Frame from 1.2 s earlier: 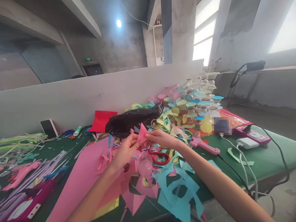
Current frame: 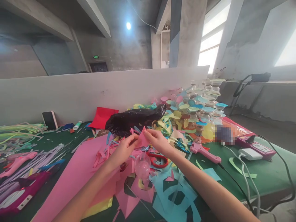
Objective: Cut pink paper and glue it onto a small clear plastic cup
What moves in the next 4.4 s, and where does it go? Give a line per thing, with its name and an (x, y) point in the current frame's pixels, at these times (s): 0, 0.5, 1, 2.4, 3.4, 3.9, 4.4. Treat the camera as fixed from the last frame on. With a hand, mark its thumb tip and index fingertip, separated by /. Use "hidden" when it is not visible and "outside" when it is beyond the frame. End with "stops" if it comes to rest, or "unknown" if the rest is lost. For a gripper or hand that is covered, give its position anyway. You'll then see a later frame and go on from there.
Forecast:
folded pink paper triangle: (143, 139) (144, 141) (140, 134) (129, 133) (117, 128) stops
red and yellow scissors: (154, 157) (154, 157) (154, 157) (157, 160) (153, 132) (154, 141) (153, 147)
left hand: (142, 140)/(139, 145) (142, 141)/(140, 146) (137, 137)/(136, 143) (130, 138)/(129, 140) (118, 132)/(118, 136) (120, 133)/(119, 137) unknown
right hand: (143, 130)/(150, 139) (145, 130)/(151, 139) (136, 142)/(144, 150) (151, 157)/(154, 149) (153, 130)/(148, 134) (148, 137)/(154, 146) (143, 143)/(155, 148)

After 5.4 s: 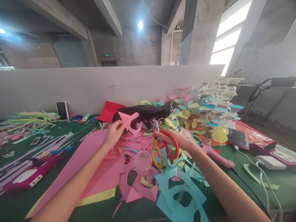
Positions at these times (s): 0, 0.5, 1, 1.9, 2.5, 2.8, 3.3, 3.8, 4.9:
folded pink paper triangle: (127, 119) (124, 118) (141, 112) (149, 124) (127, 120) (118, 123) (117, 123) (120, 124) (121, 125)
red and yellow scissors: (162, 142) (162, 141) (160, 136) (157, 144) (152, 147) (151, 147) (160, 155) stops
left hand: (126, 124)/(125, 127) (123, 123)/(121, 127) (138, 116)/(135, 121) (145, 125)/(142, 129) (126, 122)/(122, 127) (117, 126)/(115, 130) (115, 127)/(113, 130) (118, 129)/(116, 132) (119, 129)/(117, 132)
right hand: (154, 133)/(165, 141) (154, 133)/(164, 145) (153, 138)/(159, 144) (151, 144)/(155, 146) (153, 144)/(153, 145) (154, 148)/(152, 137) (162, 148)/(157, 144) (157, 142)/(157, 141) (157, 146)/(156, 145)

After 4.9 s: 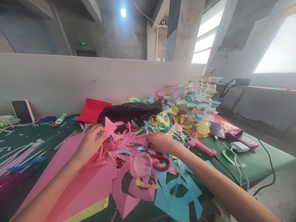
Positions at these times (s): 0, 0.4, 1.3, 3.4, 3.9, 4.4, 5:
folded pink paper triangle: (109, 126) (110, 126) (110, 126) (135, 151) (147, 152) (140, 170) (135, 146)
pink hot glue gun: (200, 146) (200, 146) (200, 146) (209, 128) (210, 128) (211, 129) (213, 129)
small clear plastic cup: (141, 165) (141, 165) (141, 165) (141, 165) (141, 165) (134, 179) (133, 158)
pink paper scrap with cut-out hole: (123, 199) (123, 199) (123, 199) (123, 199) (123, 199) (123, 199) (129, 173)
left hand: (107, 132)/(104, 135) (108, 132)/(105, 136) (108, 131)/(104, 137) (128, 153)/(130, 158) (138, 154)/(142, 158) (128, 172)/(137, 171) (128, 151)/(132, 150)
right hand: (150, 145)/(149, 143) (149, 145)/(149, 145) (163, 118)/(161, 118) (207, 132)/(214, 148) (208, 134)/(212, 149) unknown

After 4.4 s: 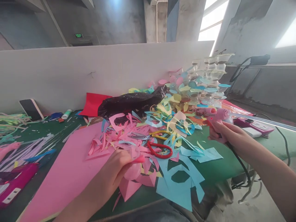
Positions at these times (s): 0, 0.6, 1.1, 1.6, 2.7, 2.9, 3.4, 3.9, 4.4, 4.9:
folded pink paper triangle: (138, 160) (135, 137) (116, 137) (141, 154) (149, 174) (153, 171) (142, 169) (145, 178) (137, 176) (146, 185)
pink hot glue gun: (215, 115) (217, 115) (216, 116) (216, 116) (205, 125) (195, 135) (187, 142) (180, 149) (174, 133) (160, 134)
small clear plastic cup: (132, 168) (132, 148) (127, 156) (136, 159) (144, 162) (146, 162) (142, 164) (142, 164) (142, 164) (143, 168)
pink paper scrap with cut-out hole: (128, 187) (130, 162) (127, 173) (137, 144) (126, 145) stops
left hand: (126, 162)/(135, 160) (127, 142)/(131, 141) (111, 147)/(110, 149) (132, 157)/(138, 160) (136, 170)/(144, 172) (142, 171)/(150, 174) (126, 171)/(136, 170) (128, 178)/(139, 176) (121, 183)/(132, 180) (130, 188)/(138, 188)

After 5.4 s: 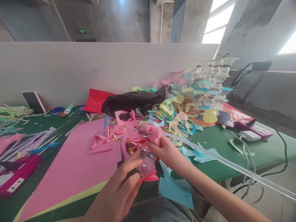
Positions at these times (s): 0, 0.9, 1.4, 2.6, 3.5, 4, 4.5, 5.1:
folded pink paper triangle: (149, 177) (148, 175) (125, 176) (105, 168) (106, 168) stops
pink hot glue gun: (152, 132) (151, 132) (184, 134) (187, 157) (188, 165) (188, 170) (185, 162) (181, 154)
small clear plastic cup: (147, 165) (147, 164) (153, 167) stops
left hand: (135, 179)/(143, 179) (133, 178)/(141, 178) (113, 185)/(122, 181) (99, 178)/(102, 175) (100, 180)/(104, 176) stops
right hand: (146, 142)/(146, 147) (146, 143)/(153, 148) (174, 143)/(184, 156) (180, 168)/(198, 179) unknown

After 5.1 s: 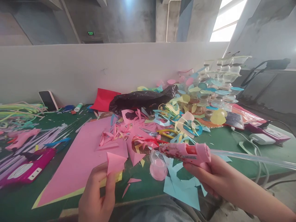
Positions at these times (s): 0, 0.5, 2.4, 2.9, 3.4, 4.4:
folded pink paper triangle: (115, 163) (115, 163) (126, 141) (130, 133) (135, 135) (174, 146)
pink hot glue gun: (187, 153) (187, 154) (202, 129) hidden hidden (219, 136)
left hand: (110, 174)/(114, 169) (110, 173)/(115, 170) (120, 148)/(119, 154) (129, 142)/(125, 148) (130, 143)/(128, 147) (165, 157)/(162, 150)
right hand: (182, 165)/(200, 177) (181, 167)/(200, 178) (202, 134)/(207, 137) unknown

